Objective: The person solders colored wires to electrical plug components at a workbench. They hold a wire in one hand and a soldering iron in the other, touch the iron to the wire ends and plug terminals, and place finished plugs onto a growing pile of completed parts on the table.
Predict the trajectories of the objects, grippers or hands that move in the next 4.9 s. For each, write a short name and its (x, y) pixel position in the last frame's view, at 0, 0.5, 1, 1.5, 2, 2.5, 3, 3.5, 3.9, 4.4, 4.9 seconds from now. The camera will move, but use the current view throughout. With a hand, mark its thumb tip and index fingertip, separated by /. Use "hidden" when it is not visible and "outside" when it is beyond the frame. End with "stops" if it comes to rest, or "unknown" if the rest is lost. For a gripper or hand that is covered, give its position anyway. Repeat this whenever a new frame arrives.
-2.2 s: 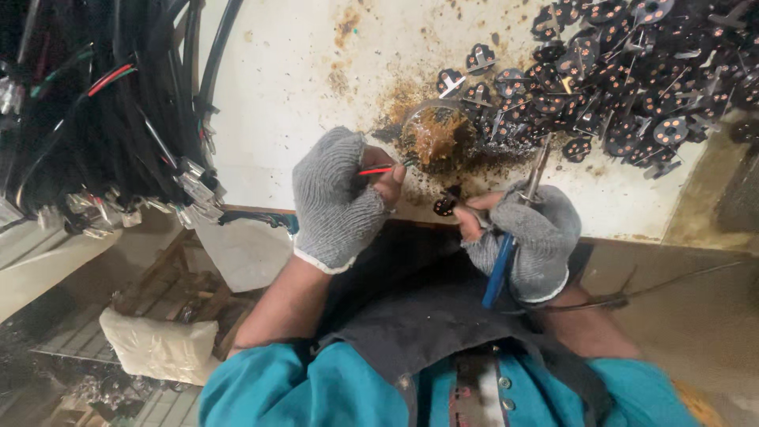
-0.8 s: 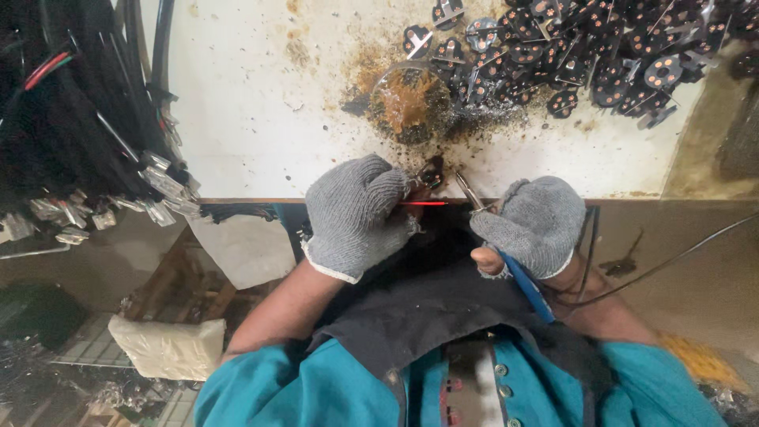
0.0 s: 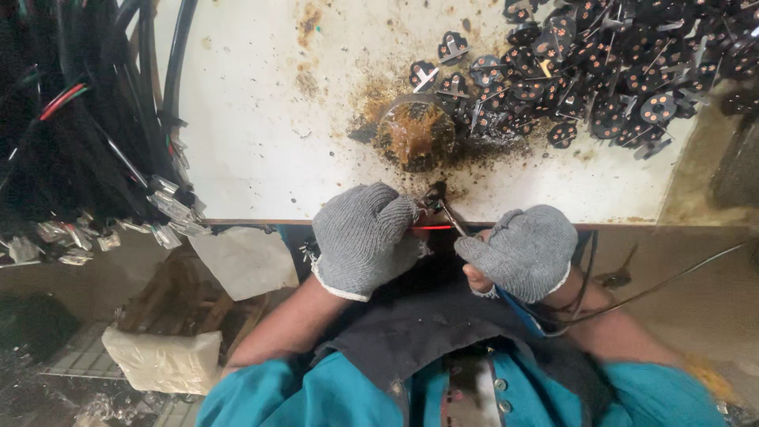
blue-handled soldering iron: (489, 270) (486, 271) (492, 274) (486, 269) (518, 278) (525, 253) (500, 231) (509, 239) (517, 235) (521, 265) (509, 259)
black cable with colored wires: (413, 227) (411, 225) (414, 229) (413, 225) (416, 233) (415, 232) (418, 228) (421, 232) (427, 234) (421, 248) (416, 246)
round black plug insert: (432, 200) (432, 200) (432, 200) (432, 200) (432, 200) (432, 200) (434, 201) (434, 201) (443, 209) (426, 188) (419, 189)
left hand: (416, 241)/(407, 221) (415, 237)/(404, 217) (415, 242)/(407, 224) (413, 236)/(407, 219) (419, 243)/(417, 227) (417, 241)/(418, 223) (417, 238)/(417, 218) (422, 239)/(418, 225) (428, 244)/(423, 232) (427, 260)/(431, 246) (425, 266)/(417, 255)
right hand: (470, 268)/(468, 259) (473, 267)/(472, 264) (481, 273)/(472, 257) (468, 271)/(480, 275) (478, 276)/(484, 261) (481, 243)/(476, 231) (458, 220)/(449, 204) (441, 229)/(450, 226) (449, 227)/(453, 225) (451, 255)/(454, 248) (445, 252)/(447, 245)

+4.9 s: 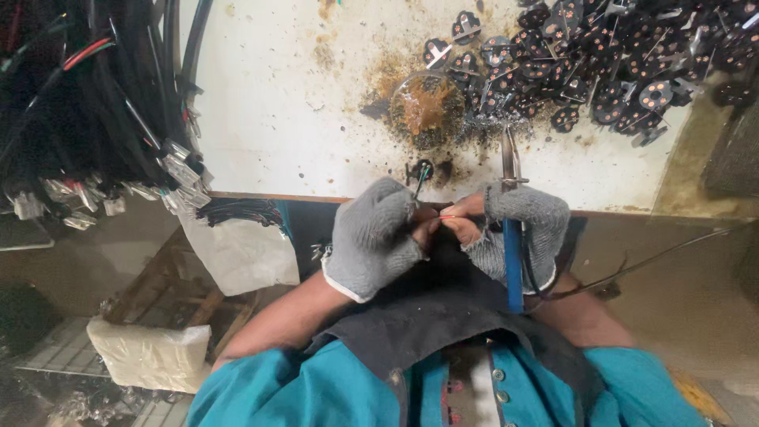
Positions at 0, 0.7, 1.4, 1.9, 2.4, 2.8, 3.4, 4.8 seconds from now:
blue-handled soldering iron: (512, 223) (536, 187) (530, 215) (514, 221) (488, 196) (484, 202) (493, 247) (486, 249)
black cable with colored wires: (421, 211) (374, 107) (400, 205) (429, 229) (422, 183) (421, 185) (420, 183) (415, 183)
round black plug insert: (422, 171) (371, 70) (408, 157) (458, 200) (436, 182) stops
left hand: (429, 233)/(422, 221) (395, 122)/(378, 117) (408, 217)/(397, 214) (427, 265)/(420, 244) (419, 204)/(415, 184) (421, 196)/(416, 185) stops
right hand: (449, 217)/(452, 211) (472, 162)/(476, 158) (464, 196)/(470, 179) (470, 213)/(467, 198) (440, 192)/(462, 189) (442, 196)/(456, 190) (458, 256)/(466, 222) (467, 245)/(464, 226)

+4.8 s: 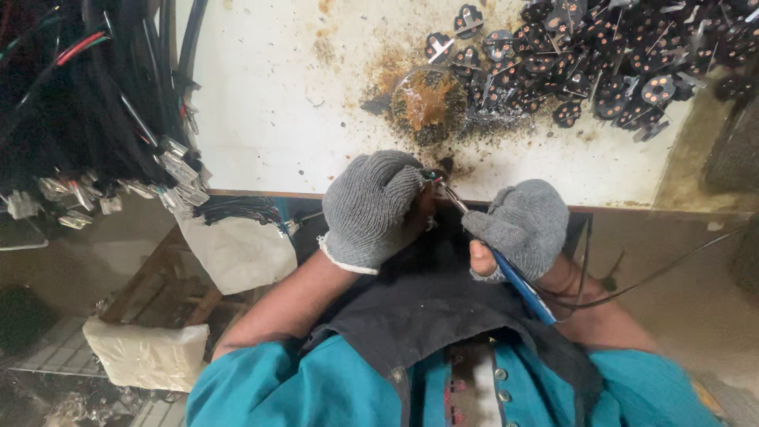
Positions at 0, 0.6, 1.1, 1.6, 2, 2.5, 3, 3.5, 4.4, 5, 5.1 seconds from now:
blue-handled soldering iron: (491, 247) (481, 246) (478, 244) (519, 219) (519, 237) (641, 174) (509, 217) (504, 190) (519, 203) (487, 221) (486, 225)
black cable with colored wires: (420, 180) (421, 176) (420, 177) (422, 179) (428, 183) (436, 188) (430, 181) (421, 184) (429, 185) stops
round black plug insert: (435, 178) (435, 173) (435, 173) (439, 176) (444, 180) (448, 189) (443, 183) (435, 183) (441, 185) (440, 191) (440, 191)
round black plug insert: (566, 114) (566, 114) (566, 114) (566, 114) (566, 114) (573, 121) (467, 185) (467, 161) (473, 165) stops
left hand: (429, 189)/(421, 180) (426, 187)/(418, 181) (427, 189)/(421, 181) (427, 190)/(420, 183) (434, 193)/(425, 189) (439, 195)/(429, 196) (432, 203)/(424, 193) (429, 198)/(418, 193) (435, 193)/(422, 194) (427, 206)/(415, 200) (426, 210)/(414, 203)
right hand: (471, 243)/(469, 224) (471, 247)/(464, 229) (464, 242)/(460, 226) (478, 223)/(486, 206) (497, 230)/(487, 228) (590, 142)/(623, 141) (479, 190)/(490, 188) (471, 177)/(482, 163) (470, 184)/(483, 178) (451, 206)/(446, 194) (451, 206)/(446, 196)

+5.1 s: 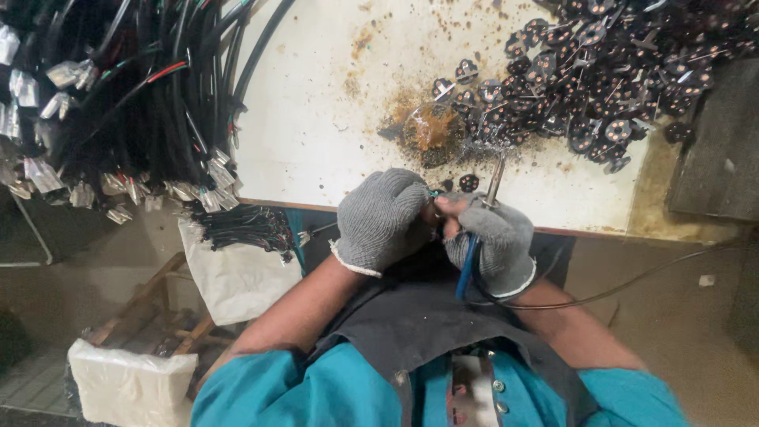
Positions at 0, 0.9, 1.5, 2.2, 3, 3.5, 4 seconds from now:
blue-handled soldering iron: (479, 231) (510, 237) (501, 203) (501, 204) (500, 207) (522, 245) (517, 253)
round black plug insert: (468, 183) (459, 195) (462, 174) (461, 175) (457, 178) (454, 187) (454, 187)
black cable with colored wires: (263, 42) (263, 42) (263, 42) (277, 12) (284, 148) (346, 191) (347, 220)
left hand: (427, 219)/(417, 210) (493, 106)/(522, 18) (404, 203)/(400, 197) (279, 71)/(259, 44) (325, 147)/(316, 145) (416, 219)/(395, 200) (432, 238)/(424, 229)
right hand: (449, 215)/(445, 205) (481, 218)/(480, 207) (485, 191)/(475, 181) (465, 187)/(471, 165) (462, 194)/(473, 179) (457, 242)/(461, 223) (456, 241)/(457, 227)

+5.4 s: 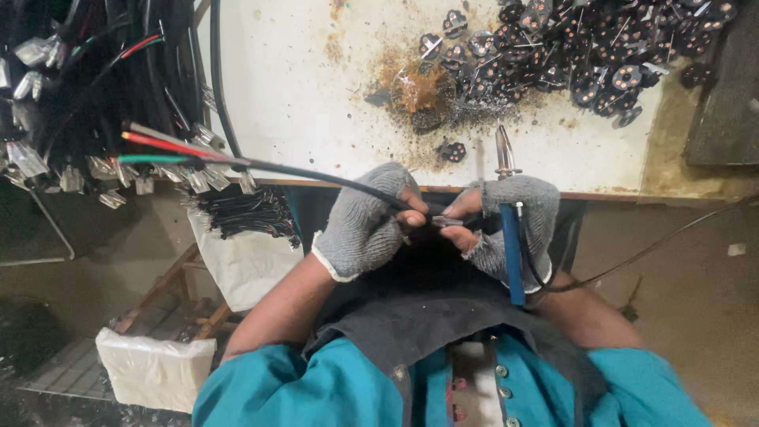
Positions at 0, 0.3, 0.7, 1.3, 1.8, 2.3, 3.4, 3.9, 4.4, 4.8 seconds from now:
blue-handled soldering iron: (509, 216) (571, 227) (514, 238) (537, 236) (523, 238) (523, 216) (518, 216) (513, 208) (515, 159) (510, 155)
black cable with colored wires: (326, 179) (422, 241) (442, 243) (435, 238) (433, 251) (432, 238) (412, 220) (415, 222) (360, 114) (364, 103)
left hand: (423, 217)/(413, 211) (391, 271)/(390, 250) (427, 268)/(435, 226) (437, 235)/(433, 246) (431, 246)/(419, 252) (442, 241)/(442, 230) (436, 225)/(425, 214) (439, 229)/(424, 219) (385, 111)/(371, 113) (391, 100)/(373, 102)
right hand: (442, 227)/(451, 215) (497, 232)/(497, 209) (461, 238)/(463, 234) (466, 226)/(471, 222) (458, 230)/(463, 224) (460, 228)/(488, 200) (449, 221)/(461, 221) (448, 222)/(461, 218) (465, 146)/(476, 143) (462, 145)/(474, 139)

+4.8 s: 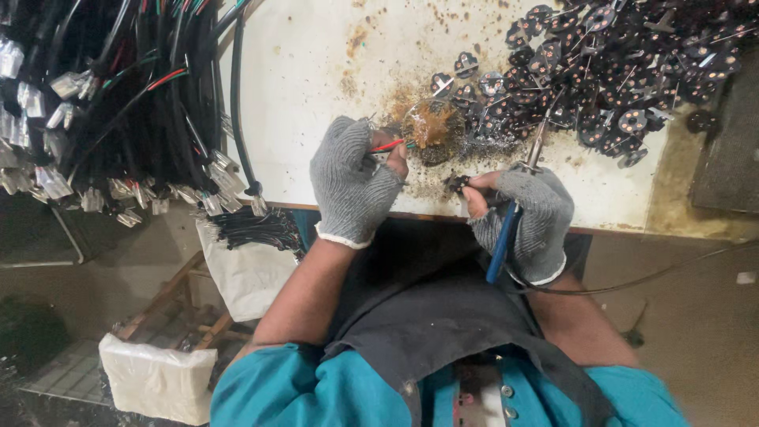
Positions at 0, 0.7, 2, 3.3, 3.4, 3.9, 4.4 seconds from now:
blue-handled soldering iron: (517, 204) (525, 231) (495, 263) (491, 253) (491, 255) (492, 254) (527, 215)
black cable with colored wires: (375, 149) (419, 213) (433, 202) (435, 187) stops
left hand: (401, 147)/(383, 149) (438, 214)/(428, 215) (440, 216)/(434, 194) (435, 202)/(436, 177) stops
right hand: (469, 190)/(481, 186) (469, 241)/(482, 206) (474, 241)/(480, 242) (471, 252)/(479, 259) (473, 251)/(485, 257) (471, 248)/(480, 252) (486, 216)/(487, 206)

